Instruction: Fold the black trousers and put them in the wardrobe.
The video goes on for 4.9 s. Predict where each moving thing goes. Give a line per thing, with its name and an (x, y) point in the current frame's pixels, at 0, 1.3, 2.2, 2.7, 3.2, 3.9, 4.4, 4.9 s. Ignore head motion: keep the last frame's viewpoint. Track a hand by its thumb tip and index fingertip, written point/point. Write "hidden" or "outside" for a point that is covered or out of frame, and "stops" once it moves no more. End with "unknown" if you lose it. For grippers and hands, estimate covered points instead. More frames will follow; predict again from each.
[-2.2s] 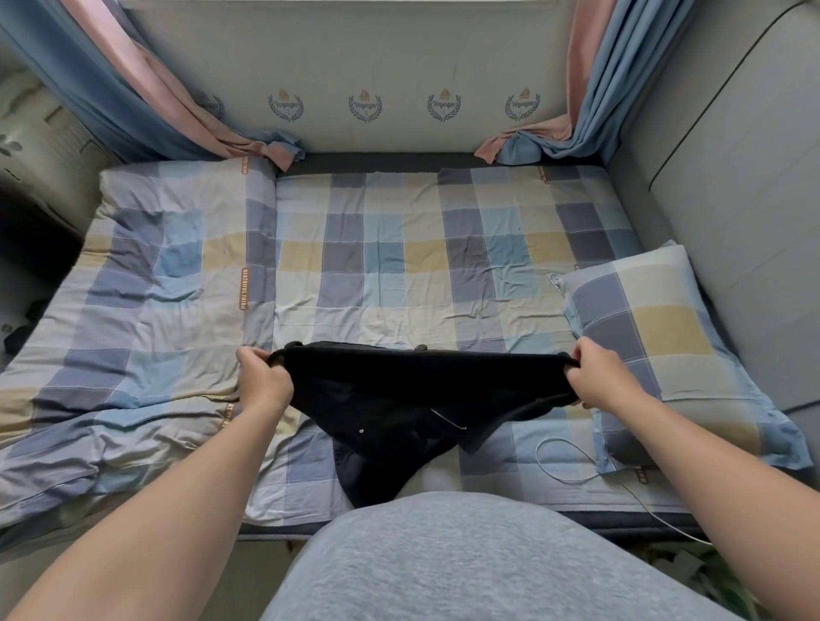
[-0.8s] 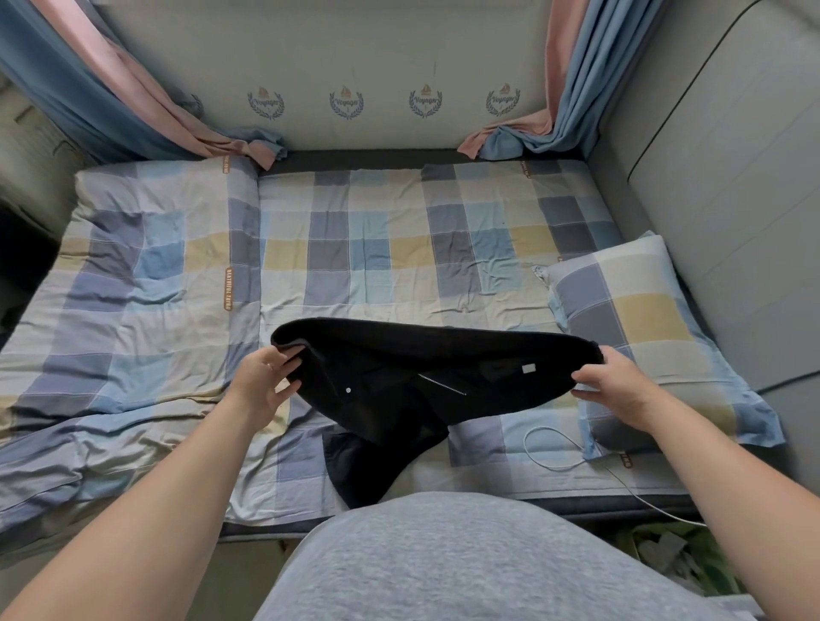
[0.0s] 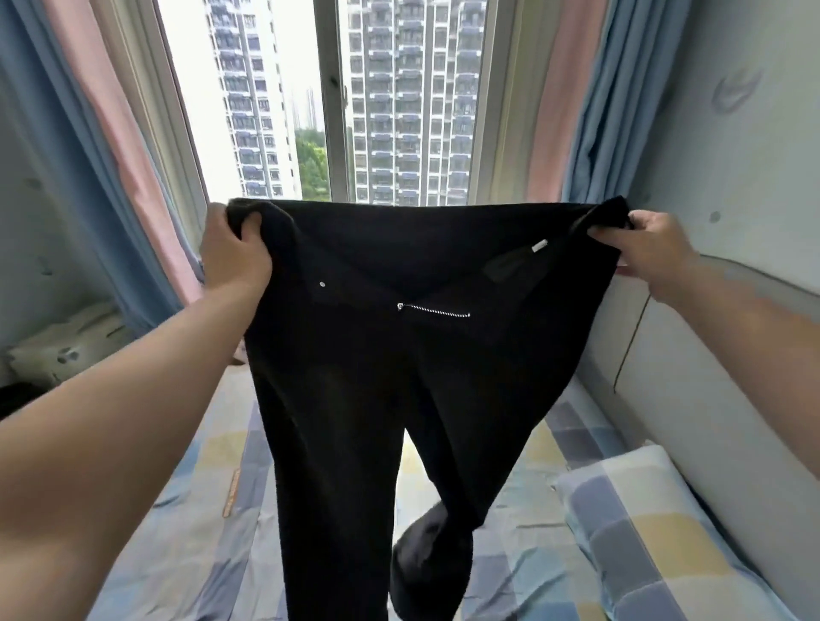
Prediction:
black trousers: (410, 397) (391, 169) (233, 160) (58, 138) outside outside outside (151, 475)
left hand: (246, 212)/(241, 219) outside outside outside unknown
right hand: (588, 231)/(596, 232) outside (271, 27)/(279, 43) outside unknown

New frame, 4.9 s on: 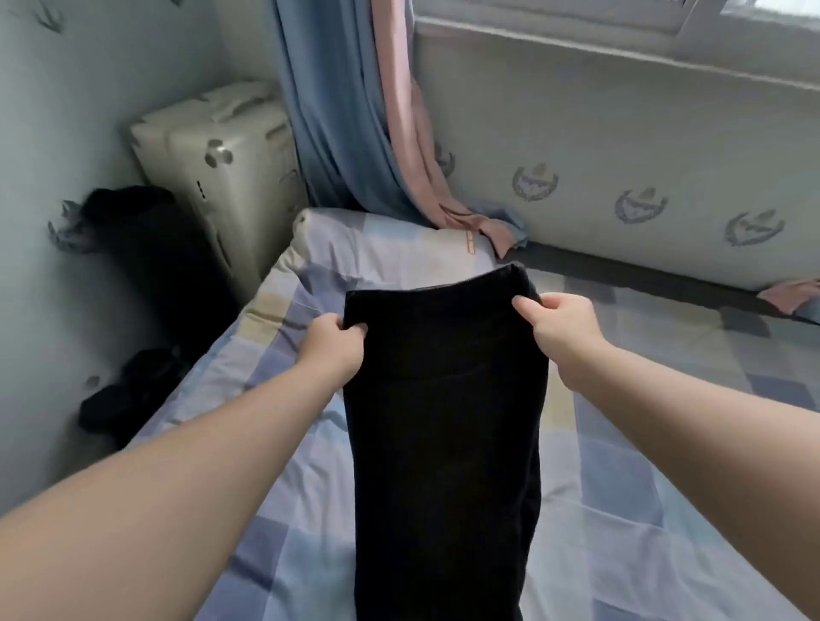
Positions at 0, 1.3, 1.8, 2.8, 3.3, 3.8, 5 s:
black trousers: (445, 461) outside outside outside hidden hidden hidden
left hand: (360, 319)/(358, 337) outside outside outside unknown
right hand: (514, 296)/(511, 316) outside outside unknown

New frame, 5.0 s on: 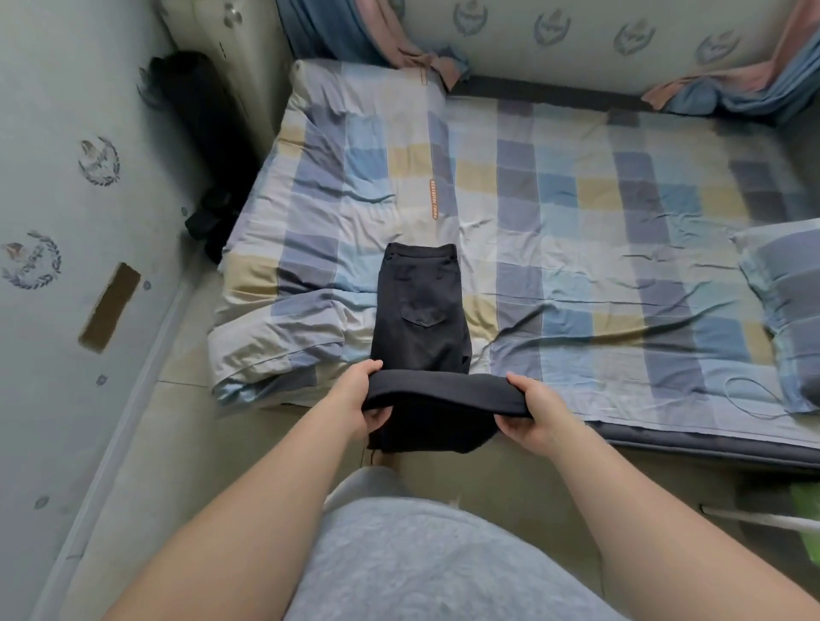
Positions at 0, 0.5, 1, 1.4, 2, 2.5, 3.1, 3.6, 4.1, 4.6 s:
black trousers: (425, 359) (423, 309) (422, 298) (422, 298) (421, 325) (422, 320) (425, 283) (426, 245) (426, 266) (426, 269)
left hand: (387, 366)/(388, 379) (390, 250)/(392, 260) (388, 241)/(398, 258) (391, 310)/(402, 319) (385, 395)/(352, 402) (392, 400)/(389, 401) (389, 343)/(390, 348) (392, 230)/(394, 235) (418, 267)/(414, 251) (417, 269)/(411, 251)
right hand: (500, 378)/(498, 387) (474, 263)/(472, 270) (460, 254)/(452, 265) (459, 311)/(448, 320) (448, 405)/(457, 418) (445, 403)/(445, 407) (471, 339)/(467, 347) (468, 240)/(463, 239) (437, 272)/(439, 260) (435, 271)/(457, 259)

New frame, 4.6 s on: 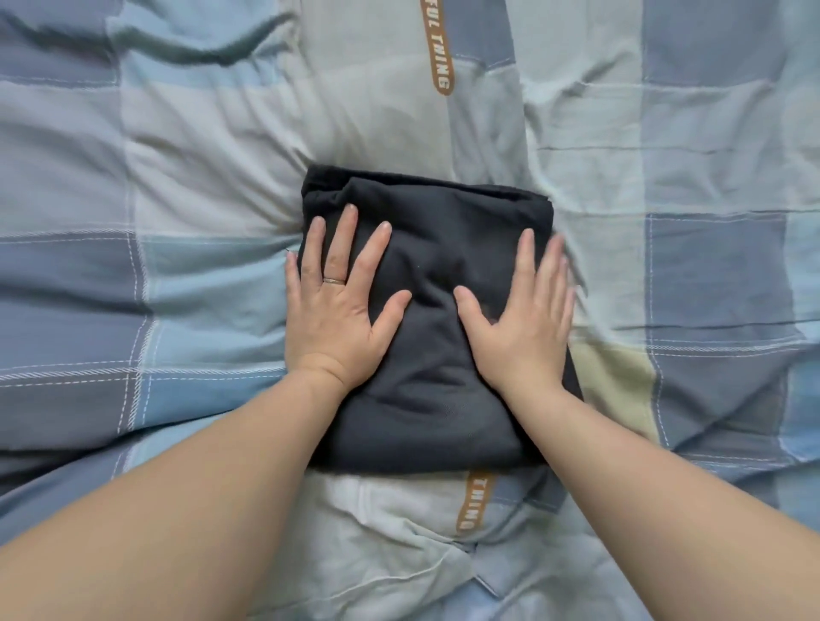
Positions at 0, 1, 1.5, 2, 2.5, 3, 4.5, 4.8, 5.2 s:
black trousers: (433, 323) outside hidden hidden hidden hidden hidden hidden hidden
left hand: (403, 292)/(380, 226) outside/(306, 597) unknown
right hand: (461, 288)/(527, 230) outside unknown

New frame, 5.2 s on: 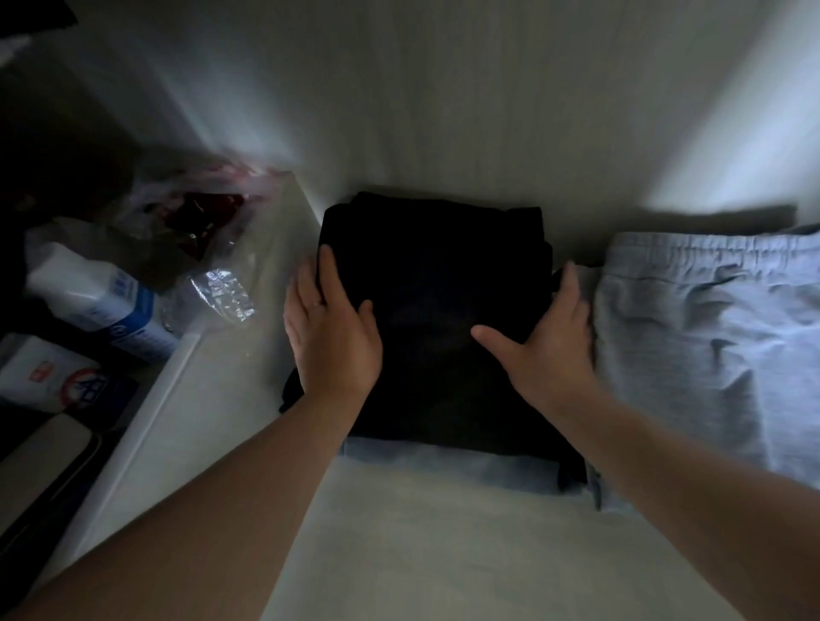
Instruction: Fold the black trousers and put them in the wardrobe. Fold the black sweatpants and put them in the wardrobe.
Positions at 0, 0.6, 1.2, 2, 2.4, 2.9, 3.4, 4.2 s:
left hand: (363, 300)/(322, 251) (416, 348)/(390, 303) outside unknown
right hand: (474, 328)/(561, 266) (459, 368)/(471, 311) outside/(508, 620) unknown

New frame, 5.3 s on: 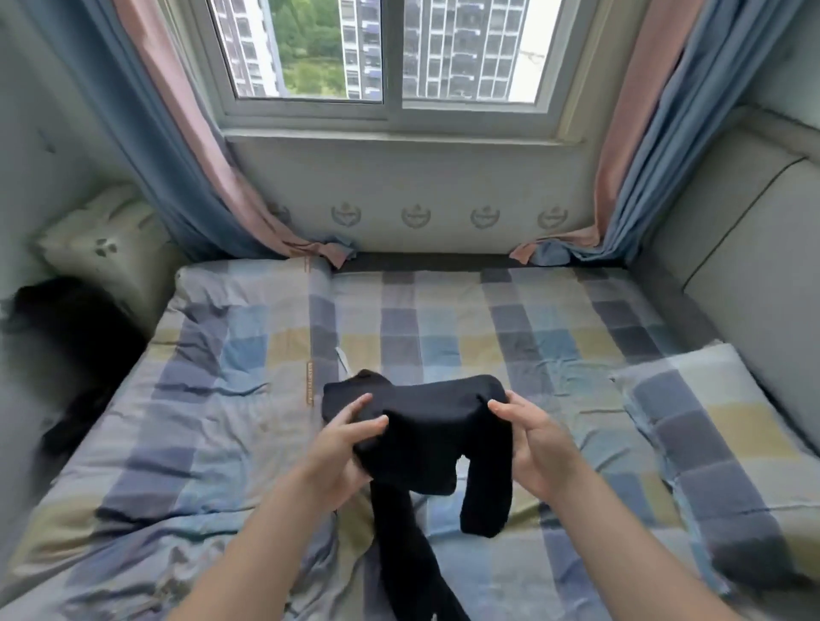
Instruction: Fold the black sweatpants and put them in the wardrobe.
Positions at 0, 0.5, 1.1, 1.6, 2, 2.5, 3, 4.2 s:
black sweatpants: (423, 448) (507, 493) (566, 500) (624, 469) (601, 475) (582, 485) (576, 492) (586, 492)
left hand: (391, 422)/(379, 392) (494, 451)/(488, 424) (575, 453)/(582, 444) (631, 503)/(622, 454) (588, 488)/(592, 495) (585, 385)/(577, 389) (562, 346)/(569, 362) (587, 397)/(570, 389)
right hand: (487, 407)/(470, 392) (558, 471)/(551, 414) (605, 503)/(583, 465) (717, 468)/(677, 417) (701, 368)/(663, 363) (608, 456)/(585, 430) (557, 475)/(546, 473) (582, 488)/(565, 453)

